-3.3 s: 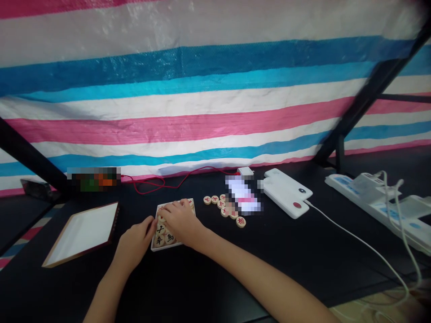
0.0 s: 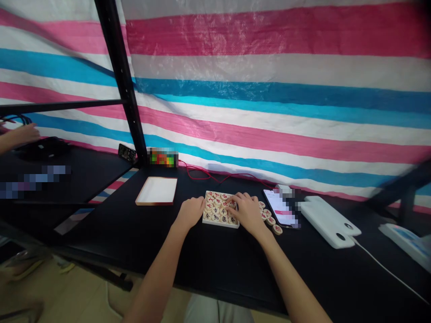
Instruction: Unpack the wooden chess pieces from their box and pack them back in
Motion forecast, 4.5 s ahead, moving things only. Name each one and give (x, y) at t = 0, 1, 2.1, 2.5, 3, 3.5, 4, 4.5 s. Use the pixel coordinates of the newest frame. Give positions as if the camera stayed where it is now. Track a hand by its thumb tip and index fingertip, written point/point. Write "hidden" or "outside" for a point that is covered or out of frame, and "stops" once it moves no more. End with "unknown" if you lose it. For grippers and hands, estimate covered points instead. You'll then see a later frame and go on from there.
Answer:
round wooden chess piece: hidden hidden hidden (259, 208) (250, 207) (244, 206) (226, 208) (231, 211)
right hand: (228, 204)/(230, 203) (252, 202)/(253, 201) (247, 205)/(245, 201) (260, 208)/(258, 205) (252, 208)/(253, 205) (243, 208)/(245, 205) (229, 210)/(229, 208) (235, 208)/(234, 208)

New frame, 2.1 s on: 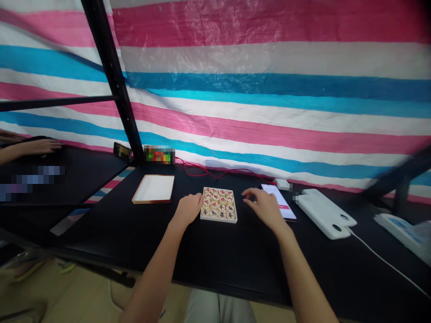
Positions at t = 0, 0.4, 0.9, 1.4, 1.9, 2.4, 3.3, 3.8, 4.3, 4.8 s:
round wooden chess piece: hidden (257, 203) (248, 202) (242, 201) (224, 204) (229, 207) hidden hidden hidden hidden
round wooden chess piece: hidden hidden hidden hidden hidden hidden (253, 208) (232, 207) stops
right hand: (244, 200)/(243, 196) (258, 203)/(256, 200) (250, 203)/(251, 200) (241, 203)/(243, 201) (227, 206)/(227, 203) (232, 204)/(232, 204) (255, 209)/(253, 208) (233, 208)/(234, 203) (242, 205)/(240, 200) (252, 219)/(248, 212)

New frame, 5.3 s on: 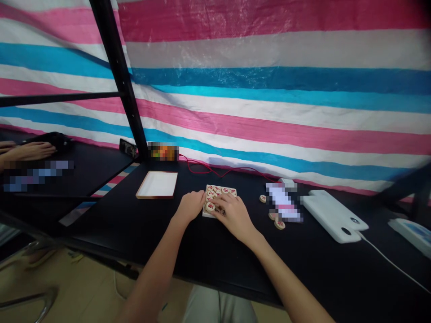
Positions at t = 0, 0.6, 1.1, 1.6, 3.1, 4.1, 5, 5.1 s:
round wooden chess piece: hidden hidden hidden (251, 207) (216, 210) stops
round wooden chess piece: (279, 224) (279, 224) hidden hidden (259, 217) (227, 210) stops
right hand: (211, 211)/(208, 204) (212, 210)/(211, 209) (256, 206)/(258, 201) (252, 209)/(250, 206) (259, 218)/(255, 212) (230, 211)/(228, 208) (263, 199)/(262, 194) (260, 201)/(259, 198)

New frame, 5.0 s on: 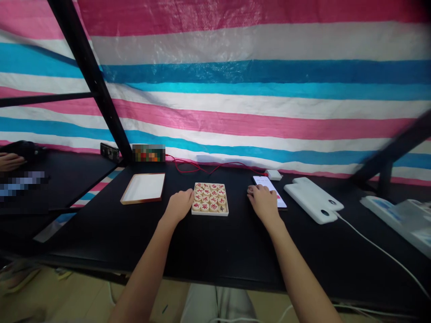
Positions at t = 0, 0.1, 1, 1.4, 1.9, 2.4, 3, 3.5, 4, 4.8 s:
yellow-brown chess box lid with white inside: (143, 188) (143, 188) (143, 188) (143, 188) (161, 177) (180, 172) (215, 205) (212, 200) (203, 200) (203, 195)
round wooden chess piece: (251, 191) (248, 192) (224, 208) (223, 208) (223, 209) (223, 209) hidden hidden hidden hidden
left hand: (195, 193)/(191, 198) (195, 193)/(191, 198) (195, 193)/(191, 198) (186, 188)/(183, 189) (167, 186)/(165, 184) (163, 180)/(170, 177) (205, 197)/(203, 183) (199, 197)/(205, 188) (193, 192)/(187, 179) (197, 183)/(199, 175)
right hand: (251, 192)/(250, 187) (248, 194)/(247, 191) (224, 211)/(223, 205) (225, 206)/(223, 208) (230, 199)/(227, 200) (228, 199)/(224, 190) (218, 202)/(222, 181) (219, 205)/(232, 180) (216, 201)/(223, 183) (210, 210)/(217, 186)

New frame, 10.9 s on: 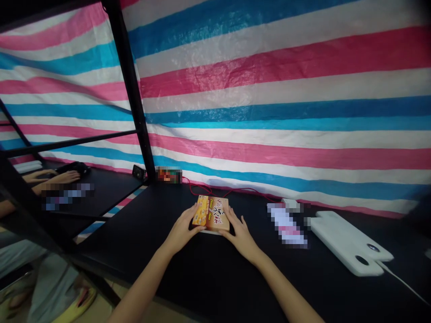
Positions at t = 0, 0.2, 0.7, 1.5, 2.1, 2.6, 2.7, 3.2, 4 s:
yellow-brown chess box lid with white inside: (211, 214) (211, 209) (196, 197) (165, 205) (167, 206) (163, 203) stops
left hand: (202, 227)/(199, 204) (200, 225)/(199, 203) (186, 218)/(183, 200) (156, 209)/(149, 201) (187, 210)/(189, 207) (194, 207)/(201, 204) (195, 203)/(201, 200) (196, 205)/(196, 211) (197, 207)/(197, 212)
right hand: (221, 230)/(224, 208) (221, 227)/(225, 205) (188, 219)/(200, 193) (178, 208)/(166, 198) (227, 214)/(228, 202) (228, 213)/(227, 203) (228, 213)/(228, 203) (227, 222)/(227, 220) (225, 221)/(221, 216)

